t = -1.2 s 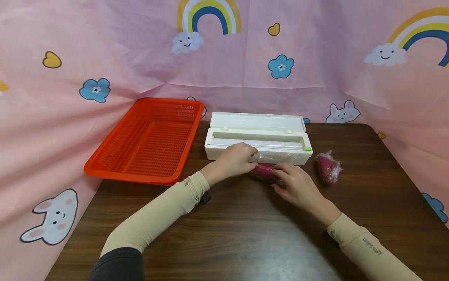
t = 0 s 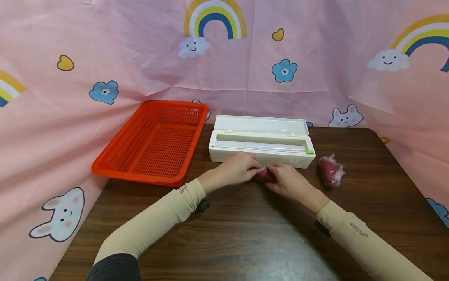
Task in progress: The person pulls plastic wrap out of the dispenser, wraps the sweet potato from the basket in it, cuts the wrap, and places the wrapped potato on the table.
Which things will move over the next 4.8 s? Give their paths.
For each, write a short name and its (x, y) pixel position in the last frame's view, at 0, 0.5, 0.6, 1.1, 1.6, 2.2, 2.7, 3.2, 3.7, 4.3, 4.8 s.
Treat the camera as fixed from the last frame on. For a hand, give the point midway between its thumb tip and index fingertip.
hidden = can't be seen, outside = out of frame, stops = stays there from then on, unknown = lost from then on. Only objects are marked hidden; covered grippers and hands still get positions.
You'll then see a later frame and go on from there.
purple sweet potato in plastic wrap: (263, 174) (264, 172) (264, 172) (259, 173) (261, 176) (262, 179) (260, 178) (262, 180) (262, 182) (256, 181) (254, 180)
left hand: (254, 171) (254, 183) (254, 184) (231, 167) (240, 178) (252, 183) (249, 181) stops
right hand: (259, 178) (260, 177) (260, 177) (262, 178) (262, 178) (259, 178) (265, 175) (293, 175) (280, 180) (266, 183) (259, 180)

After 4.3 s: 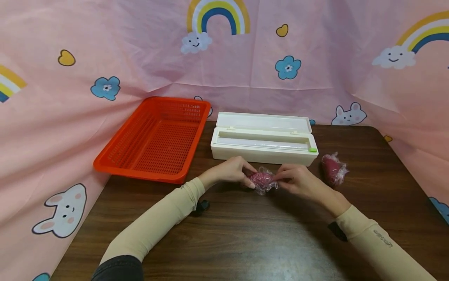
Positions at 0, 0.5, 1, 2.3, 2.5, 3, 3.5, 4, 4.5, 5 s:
purple sweet potato in plastic wrap: (262, 180) (259, 180) (259, 180) (260, 180) (260, 179) (261, 179) (280, 178) (331, 158) (327, 159) (323, 158)
right hand: (269, 182) (261, 179) (256, 174) (252, 180) (253, 180) (252, 180) (278, 177) (328, 152) (318, 155) (314, 153)

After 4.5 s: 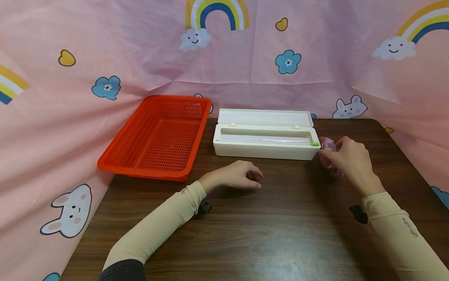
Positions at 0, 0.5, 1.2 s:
purple sweet potato in plastic wrap: (329, 153) (325, 152) (319, 156)
right hand: (320, 149) (316, 148) (310, 156)

